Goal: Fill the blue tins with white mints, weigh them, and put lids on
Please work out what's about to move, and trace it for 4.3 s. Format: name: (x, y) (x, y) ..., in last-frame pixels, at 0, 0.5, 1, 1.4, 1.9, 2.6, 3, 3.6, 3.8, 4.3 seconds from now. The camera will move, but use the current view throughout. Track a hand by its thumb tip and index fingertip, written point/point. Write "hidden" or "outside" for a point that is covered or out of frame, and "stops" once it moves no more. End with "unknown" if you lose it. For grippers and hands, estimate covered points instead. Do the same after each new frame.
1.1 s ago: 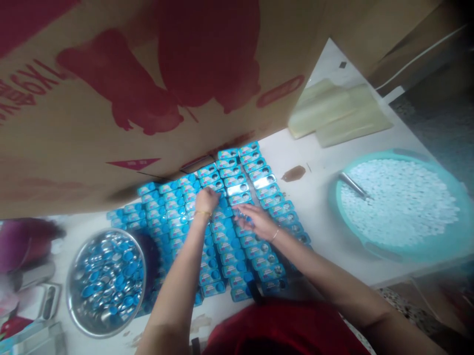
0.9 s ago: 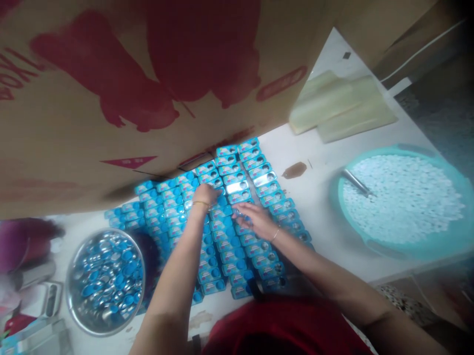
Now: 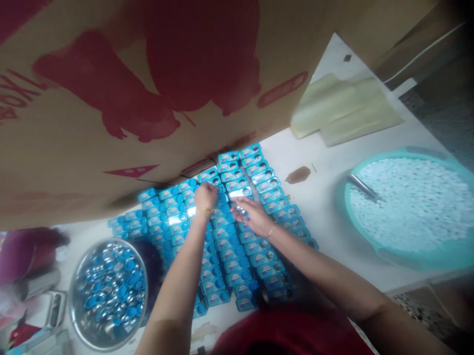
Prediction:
handful of blue and silver lids: (241, 211) (243, 211) (240, 206) (239, 205) (239, 201) (236, 196) (250, 192) (257, 193) hidden hidden
left hand: (218, 189)/(215, 192) (228, 194)/(226, 191) (214, 181)/(211, 183) (217, 181)/(212, 181) (212, 175)/(210, 178) (228, 184)/(226, 182) (228, 159)/(227, 160) (244, 165)/(242, 164) (255, 190)/(254, 190) (233, 167)/(225, 169)
right hand: (237, 202)/(234, 201) (238, 200)/(238, 194) (235, 192)/(231, 191) (235, 193)/(230, 188) (235, 184)/(230, 191) (233, 180)/(232, 185) (251, 167)/(240, 176) (260, 166)/(245, 175) (260, 165)/(243, 174) (261, 168)/(248, 176)

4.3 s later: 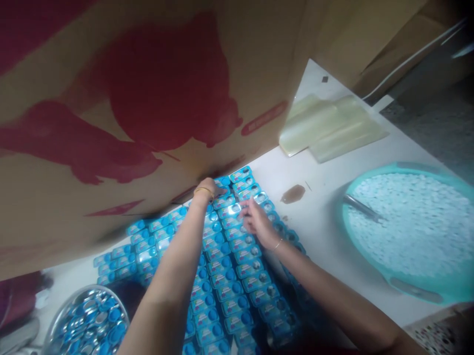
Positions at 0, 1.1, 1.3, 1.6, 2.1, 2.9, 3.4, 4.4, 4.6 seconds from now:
handful of blue and silver lids: hidden hidden outside outside outside (276, 266) (270, 249) (264, 248) (268, 256)
left hand: (226, 193)/(217, 196) outside outside outside outside (225, 202)/(223, 204) (230, 201)/(223, 202) (235, 208)/(226, 210) (244, 214)/(241, 212)
right hand: (251, 199)/(240, 206) outside/(100, 354) outside outside outside (268, 248)/(259, 248) (266, 227)/(257, 236) (257, 227)/(250, 236) (256, 236)/(251, 245)

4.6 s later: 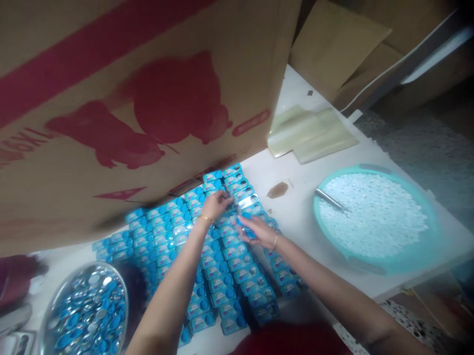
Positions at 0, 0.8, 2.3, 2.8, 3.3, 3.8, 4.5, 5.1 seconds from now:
handful of blue and silver lids: (248, 233) (249, 231) (246, 246) (249, 255) (262, 262) (261, 274) (265, 269) (266, 284)
left hand: (232, 201)/(230, 200) (225, 198)/(220, 201) (232, 216)/(224, 217) (247, 244)/(244, 246) (236, 224)/(229, 226) (258, 266)/(258, 265) (242, 233)/(235, 238) (245, 261)/(249, 260)
right hand: (239, 216)/(236, 225) (242, 214)/(237, 225) (232, 244)/(242, 253) (236, 256)/(245, 262) (256, 250)/(253, 253) (256, 246)/(251, 260) (265, 246)/(253, 251) (264, 261)/(254, 266)

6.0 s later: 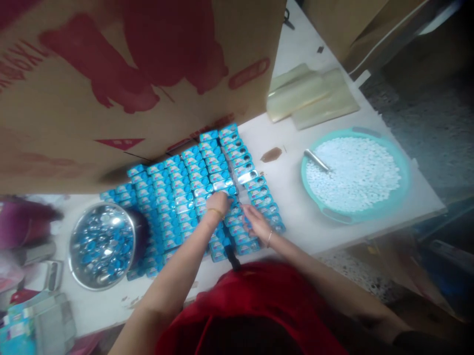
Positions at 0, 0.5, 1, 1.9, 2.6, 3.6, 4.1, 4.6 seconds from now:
handful of blue and silver lids: (248, 223) (255, 233) (254, 232) (263, 237) (275, 241) (265, 255) hidden hidden
left hand: (233, 200)/(227, 203) (235, 210)/(234, 218) (235, 207)/(229, 209) (239, 215)/(233, 219) (241, 228)/(243, 228) (266, 256)/(267, 251) (250, 234)/(248, 232) (252, 234)/(245, 235)
right hand: (243, 207)/(240, 208) (255, 211)/(245, 215) (255, 211)/(246, 212) (262, 214)/(250, 218) (277, 221)/(269, 227) (272, 230)/(257, 229) (262, 249)/(257, 235) (257, 247)/(253, 237)

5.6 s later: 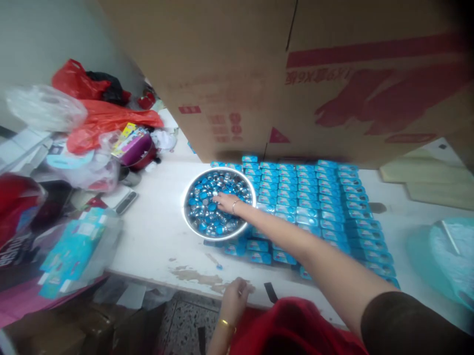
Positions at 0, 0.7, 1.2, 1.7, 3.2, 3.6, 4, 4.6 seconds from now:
handful of blue and silver lids: hidden (234, 193) (230, 190) (395, 296) (465, 313) outside outside (469, 314)
small blue and silver lid: hidden hidden (238, 289) (331, 294) (398, 274) hidden hidden hidden
left hand: (248, 284)/(247, 291) (237, 292)/(232, 284) (241, 288)/(242, 287) (343, 304)/(334, 298) (404, 275)/(401, 278) (402, 276)/(390, 281) (402, 274)/(394, 281) (393, 273)/(380, 275)
right hand: (219, 206)/(214, 201) (230, 184)/(232, 184) (224, 184)/(226, 184) (385, 276)/(374, 279) (450, 289)/(436, 294) (470, 291)/(442, 293) (466, 289)/(442, 295) (451, 284)/(437, 300)

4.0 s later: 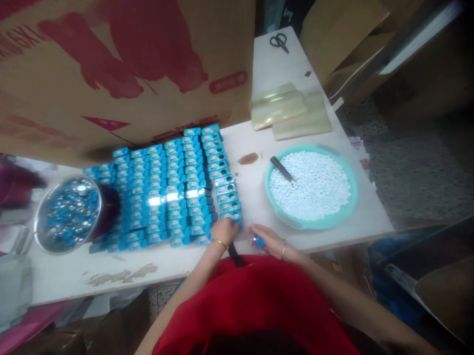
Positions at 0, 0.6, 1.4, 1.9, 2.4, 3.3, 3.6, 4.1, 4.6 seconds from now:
handful of blue and silver lids: (258, 242) (257, 241) (256, 236) (254, 230) (251, 226) (253, 221) (251, 218) (242, 208) (248, 209)
left hand: (238, 223)/(234, 230) (237, 223)/(230, 228) (230, 214)/(233, 210) (237, 214)/(231, 216) (246, 223)/(248, 215) (235, 203)/(231, 199) (235, 203)/(217, 181) (240, 208)/(240, 207) (233, 195)/(225, 197)
right hand: (252, 224)/(248, 232) (247, 223)/(246, 237) (249, 226)/(247, 226) (250, 221)/(249, 223) (248, 214)/(250, 216) (253, 211)/(247, 212) (246, 210)/(248, 213) (240, 202)/(242, 202) (247, 202)/(243, 205)

